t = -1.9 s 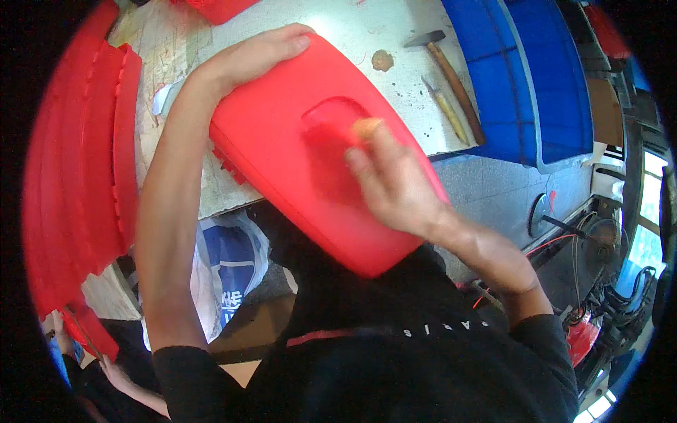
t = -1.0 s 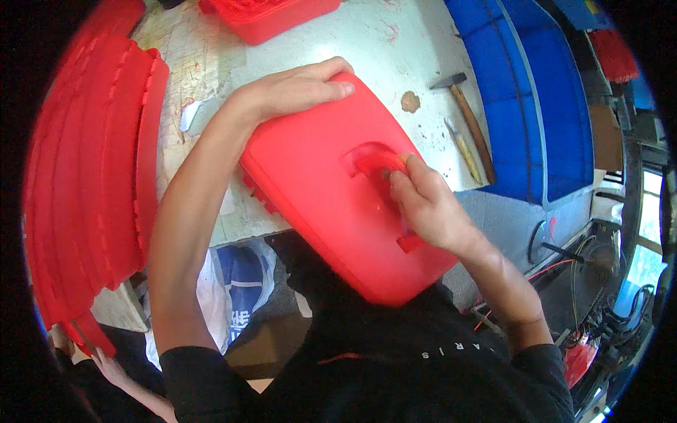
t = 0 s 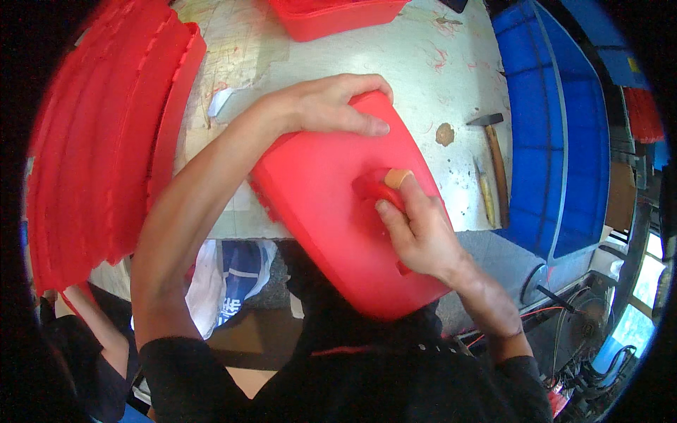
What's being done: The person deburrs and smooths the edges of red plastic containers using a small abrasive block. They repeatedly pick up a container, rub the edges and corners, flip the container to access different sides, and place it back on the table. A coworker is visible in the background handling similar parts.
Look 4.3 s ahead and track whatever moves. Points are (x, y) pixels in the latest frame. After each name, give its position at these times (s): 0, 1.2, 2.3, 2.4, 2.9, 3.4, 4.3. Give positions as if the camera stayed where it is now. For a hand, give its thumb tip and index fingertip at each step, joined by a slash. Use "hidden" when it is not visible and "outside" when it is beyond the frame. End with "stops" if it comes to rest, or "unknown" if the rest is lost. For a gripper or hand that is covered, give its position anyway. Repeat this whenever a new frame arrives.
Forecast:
red plastic container lid: (344, 206) (340, 221) (352, 228) (346, 217) (376, 201) (386, 226) (403, 332)
red plastic carry handle: (394, 203) (378, 211) (489, 95) (520, 69) (482, 247) (470, 227) (444, 304)
left hand: (386, 133)/(388, 107) (363, 102)/(365, 91) (218, 290)/(257, 209) (243, 277)/(261, 200) (302, 295)/(301, 220) (345, 305)/(336, 225) (505, 166)/(476, 184)
right hand: (381, 206)/(385, 183) (372, 184)/(382, 174) (508, 95)/(495, 90) (540, 84)/(533, 80) (493, 214)/(489, 188) (480, 197)/(483, 170) (440, 309)/(451, 277)

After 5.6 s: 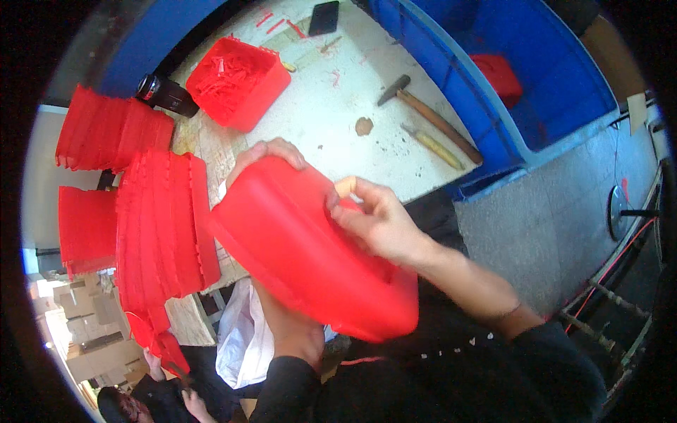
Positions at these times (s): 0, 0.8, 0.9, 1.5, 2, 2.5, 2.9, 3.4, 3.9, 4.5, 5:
red plastic container lid: (312, 254) (304, 209) (298, 214) (319, 229) (307, 227) (292, 225) (294, 220) (37, 199) (116, 228) stops
red plastic carry handle: (360, 235) (350, 215) (295, 233) (307, 246) (310, 239) (314, 228) (321, 228) hidden hidden hidden hidden
yellow-handled trimming knife: (434, 147) (434, 147) (434, 147) (426, 143) (354, 211) (364, 223) (350, 207) (373, 126) (384, 112) stops
red plastic container lid: (497, 79) (497, 79) (497, 79) (497, 79) (497, 79) (497, 79) (497, 79) (497, 79) (497, 79) (485, 80) outside
left hand: (261, 163)/(292, 156) (240, 253)/(249, 214) (255, 277)/(265, 235) (241, 252)/(259, 229) unknown
right hand: (329, 212)/(326, 209) (348, 205)/(344, 192) (292, 243)/(286, 212) (432, 155)/(431, 136) (351, 212)/(351, 208) (368, 225)/(365, 219) (340, 221)/(346, 199) (384, 165)/(373, 141) (494, 58)/(488, 54) (475, 98)/(467, 77) outside

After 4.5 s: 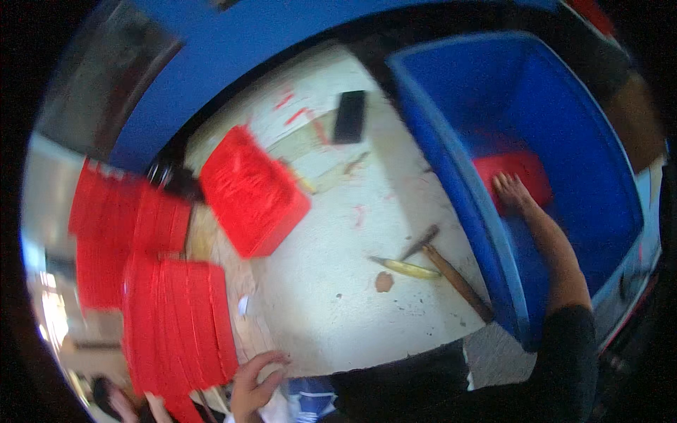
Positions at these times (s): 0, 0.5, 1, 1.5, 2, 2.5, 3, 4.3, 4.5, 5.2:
red plastic container lid: (513, 182) (353, 78) (303, 324) (321, 332) (305, 325) (274, 346) (307, 332) (349, 355) stops
red tub of plastic parts: (254, 192) (254, 192) (254, 192) (277, 182) stops
small red plastic strip: hidden hidden hidden hidden (266, 178) (343, 382) (403, 328) (317, 294) stops
left hand: (276, 374)/(274, 354) (287, 391)/(239, 350) (307, 389)/(301, 387) (307, 399)/(300, 392) (295, 401)/(288, 390) (317, 359)/(323, 355) (348, 286)/(359, 267) (310, 300)/(306, 288) (313, 299)/(306, 288) (308, 295)/(303, 288)
right hand: (501, 202)/(496, 176) (556, 207)/(553, 44) (389, 388)/(383, 377) (345, 176)/(334, 187) (265, 178)/(274, 171) (342, 371)/(326, 365) (408, 334)/(398, 317) (318, 295)/(333, 298) stops

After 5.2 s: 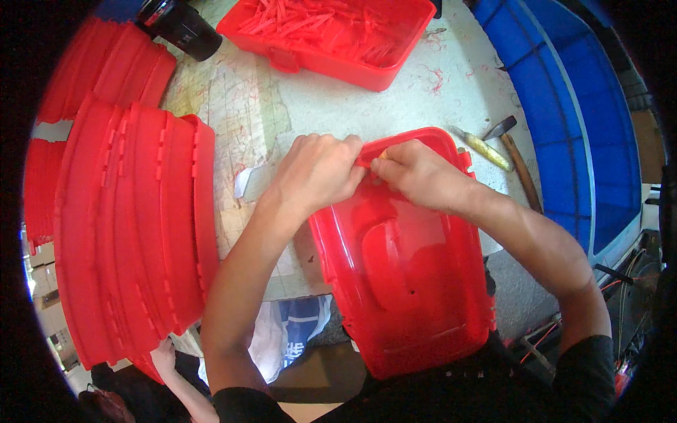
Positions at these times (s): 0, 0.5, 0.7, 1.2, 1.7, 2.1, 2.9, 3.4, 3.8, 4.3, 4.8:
red plastic container lid: (402, 254) (407, 257) (406, 255) (403, 251) (407, 244) (408, 244) (372, 191) (394, 202) (384, 186) (391, 252) (392, 262)
small red plastic strip: hidden hidden hidden hidden hidden hidden outside (505, 223) (572, 172) (424, 158) (376, 160)
left hand: (354, 167)/(346, 157) (355, 165)/(343, 157) (352, 162)/(344, 156) (349, 152)/(343, 146) (348, 146)/(345, 139) (376, 146)/(370, 131) (251, 203)/(230, 180) (465, 158)/(478, 181) (464, 149)/(472, 137) (358, 148)/(356, 126) (367, 164)/(352, 151)
right hand: (375, 162)/(380, 176) (374, 168)/(373, 188) (374, 166)/(368, 182) (372, 152)/(365, 168) (360, 143)/(361, 148) (402, 60)/(401, 62) outside (487, 226)/(499, 198) (581, 175)/(561, 189) (443, 176)/(442, 167) (406, 172)/(409, 165)

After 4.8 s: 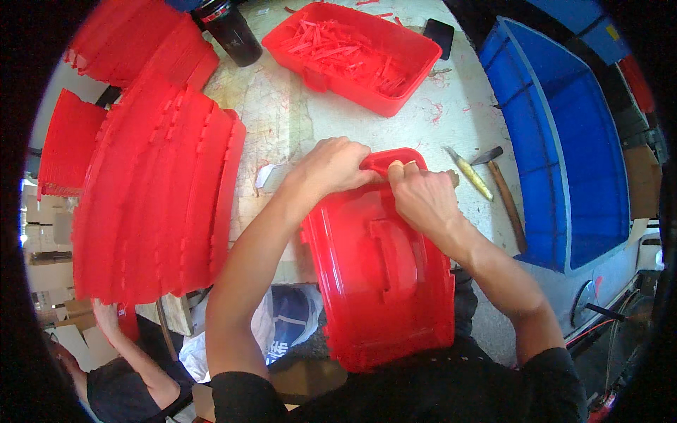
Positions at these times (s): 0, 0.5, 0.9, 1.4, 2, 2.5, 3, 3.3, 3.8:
yellow-handled trimming knife: (471, 174) (471, 174) (471, 174) (471, 174) (471, 174) (471, 174) (481, 190) (465, 249) (458, 212)
red plastic container lid: (383, 262) (383, 261) (383, 258) (382, 258) (381, 256) (331, 258) (377, 227) (370, 236) (379, 237)
left hand: (371, 175)/(360, 164) (369, 175)/(357, 171) (368, 171)/(358, 168) (362, 165)/(355, 161) (360, 164)/(357, 154) (299, 170)/(306, 150) (432, 190)/(432, 162) (403, 176)/(375, 170) (405, 176)/(381, 173)
right hand: (403, 184)/(406, 179) (385, 179)/(380, 190) (386, 172)/(378, 186) (384, 164)/(378, 173) (382, 158)/(381, 167) (378, 214)/(374, 197) (476, 198)/(481, 188) (464, 239)/(457, 248) (458, 201)/(450, 217)

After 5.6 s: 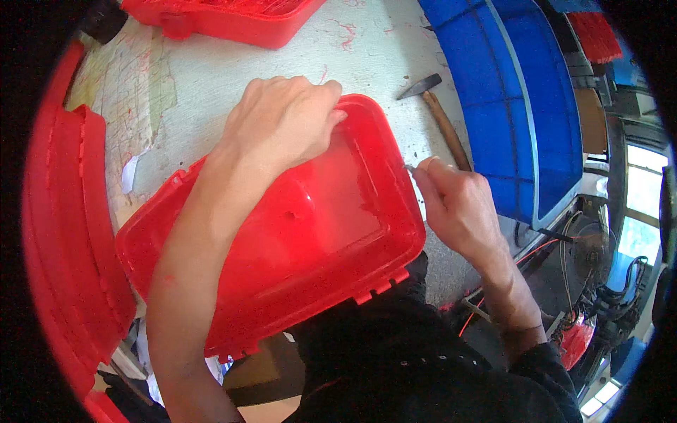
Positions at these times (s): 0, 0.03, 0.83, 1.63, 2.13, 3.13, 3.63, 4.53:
yellow-handled trimming knife: (425, 180) (425, 182) (437, 211) (400, 166) (400, 156) (418, 153) (424, 155) (428, 159)
red plastic container lid: (280, 227) (279, 227) (274, 208) (284, 188) (294, 190) (276, 201) (271, 210) (271, 209)
left hand: (334, 114)/(319, 103) (333, 114)/(317, 103) (256, 89)/(243, 80) (313, 99)/(284, 70) (317, 102)/(276, 101) (325, 112)/(290, 98) (332, 105)/(301, 89) (320, 95)/(298, 80)
right hand: (424, 172)/(423, 176) (425, 177)/(424, 181) (422, 216)/(429, 186) (401, 150)/(392, 177) (394, 141)/(385, 167) (421, 147)/(421, 152) (424, 151)/(424, 159) (427, 154)/(429, 164)

